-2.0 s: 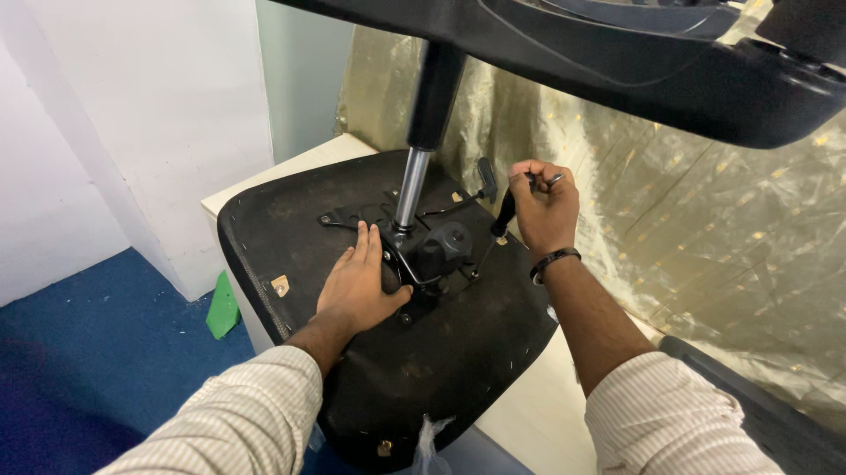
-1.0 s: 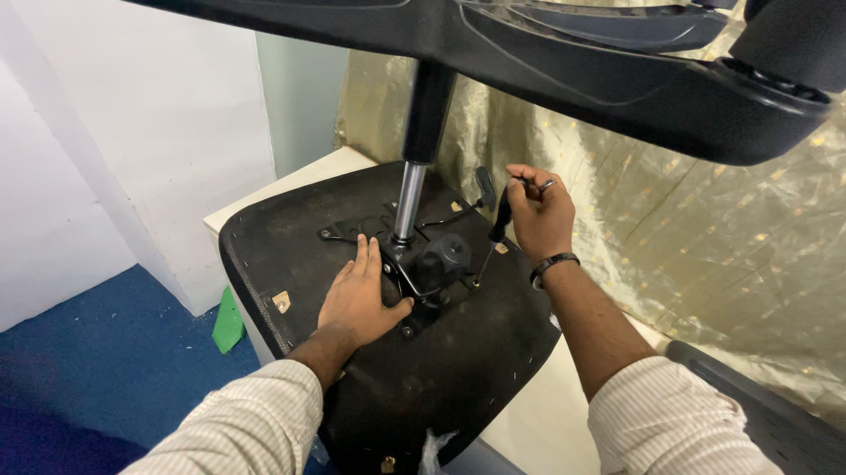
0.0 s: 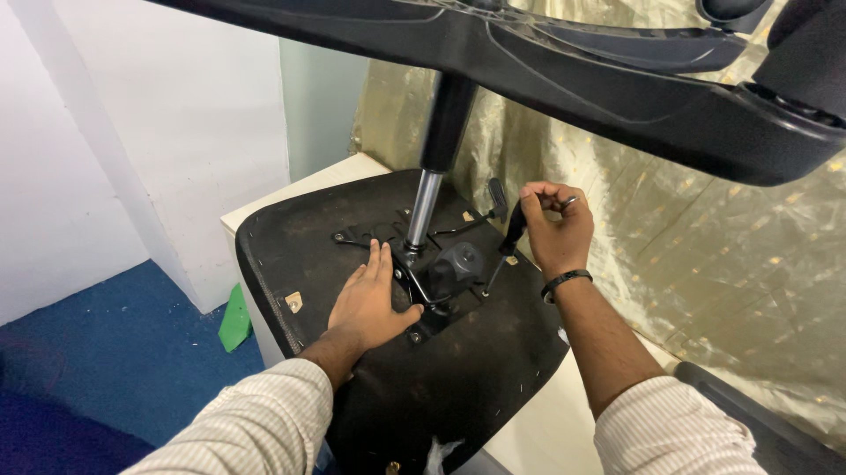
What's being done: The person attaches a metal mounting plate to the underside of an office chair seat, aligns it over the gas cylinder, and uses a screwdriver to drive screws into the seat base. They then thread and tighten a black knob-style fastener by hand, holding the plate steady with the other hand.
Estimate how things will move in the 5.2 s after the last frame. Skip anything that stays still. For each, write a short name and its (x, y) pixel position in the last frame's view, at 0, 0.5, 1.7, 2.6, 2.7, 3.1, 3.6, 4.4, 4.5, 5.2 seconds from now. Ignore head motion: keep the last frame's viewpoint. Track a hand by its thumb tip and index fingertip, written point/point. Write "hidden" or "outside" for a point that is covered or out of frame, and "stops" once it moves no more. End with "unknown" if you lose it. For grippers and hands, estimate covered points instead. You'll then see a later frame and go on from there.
left hand: (416, 310)/(381, 243) (420, 309)/(380, 241) (418, 304)/(377, 241) (415, 303)/(382, 234) (423, 298)/(397, 236) (515, 237)/(515, 205) (529, 239)/(527, 212) (524, 243)/(518, 223) (526, 244)/(517, 223) (520, 251)/(512, 224)
right hand: (527, 192)/(530, 189) (529, 190)/(530, 187) (530, 193)/(532, 185) (543, 206)/(541, 192) (541, 205)/(542, 196) (533, 207)/(530, 195) stops

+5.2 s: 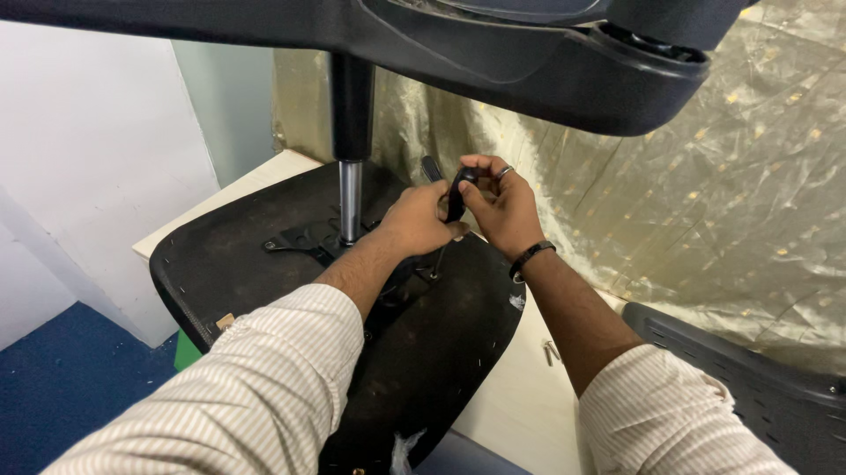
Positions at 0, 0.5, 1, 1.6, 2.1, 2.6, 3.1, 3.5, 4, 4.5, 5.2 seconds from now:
left hand: (465, 231)/(453, 205) (466, 227)/(454, 209) (466, 231)/(451, 206) (467, 234)/(455, 209) (464, 230)/(458, 206) (468, 231)/(448, 213) (470, 236)/(451, 206) (469, 238)/(459, 207) (465, 239)/(443, 220) (462, 237)/(439, 215) (462, 233)/(446, 206)

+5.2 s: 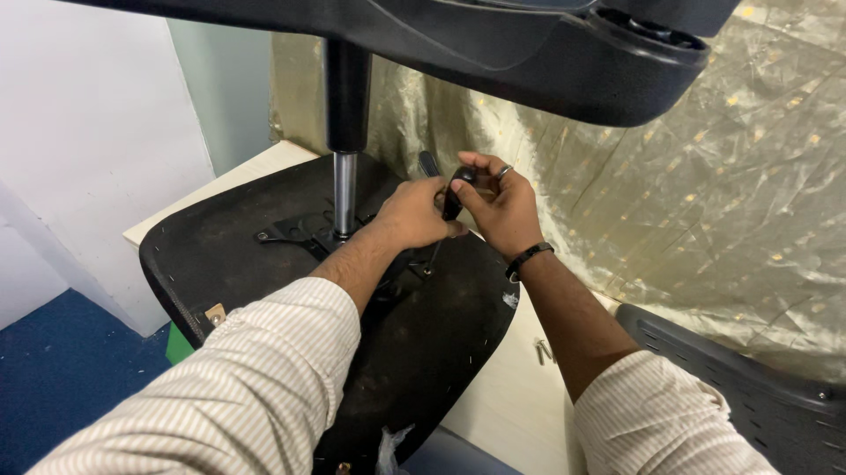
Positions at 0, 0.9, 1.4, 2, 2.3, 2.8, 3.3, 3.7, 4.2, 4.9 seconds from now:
black-handled screwdriver: (451, 210) (460, 212) (439, 182) stops
left hand: (459, 233)/(444, 206) (458, 233)/(448, 217) (449, 194)/(429, 177) (450, 196)/(434, 181) (449, 196)/(430, 180) (449, 195)/(431, 175) (446, 193)/(427, 178) stops
right hand: (460, 187)/(460, 164) (480, 190)/(469, 165) (432, 276)/(440, 272) (433, 272)/(430, 269) (428, 279)/(441, 274) (438, 279)/(426, 272) (428, 277)/(430, 274) (429, 281)/(441, 275) (436, 276)/(429, 271) (423, 278)/(436, 272)

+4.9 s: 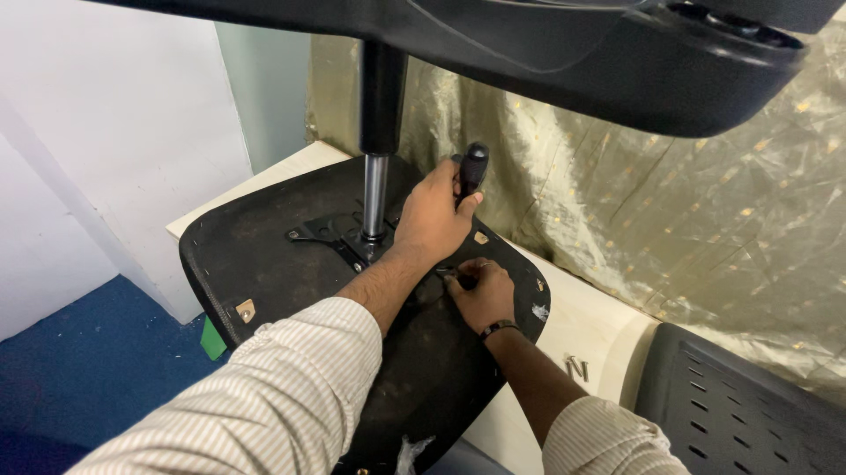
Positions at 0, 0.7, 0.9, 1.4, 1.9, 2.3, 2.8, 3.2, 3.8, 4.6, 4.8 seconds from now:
black-handled screwdriver: (468, 185) (474, 191) (474, 192) (480, 204) (479, 206) (478, 206) (478, 207) (480, 209) (478, 207) (482, 211) (485, 212)
left hand: (477, 200)/(460, 184) (481, 207)/(465, 193) (481, 210)/(465, 200) (484, 223)/(469, 208) (483, 225)/(468, 209) (482, 222)/(469, 208) (480, 225)/(468, 209) (482, 229)/(470, 213) (483, 225)/(475, 203) (490, 233)/(480, 199) (490, 235)/(475, 213)
right hand: (451, 280)/(464, 274) (454, 280)/(462, 281) (461, 280)/(460, 276) (469, 285)/(470, 266) (471, 283)/(474, 266) (472, 283)/(474, 266) (481, 275)/(480, 258) (515, 176)/(512, 171) (490, 180)/(490, 162) (491, 182)/(487, 164) (491, 180)/(487, 169)

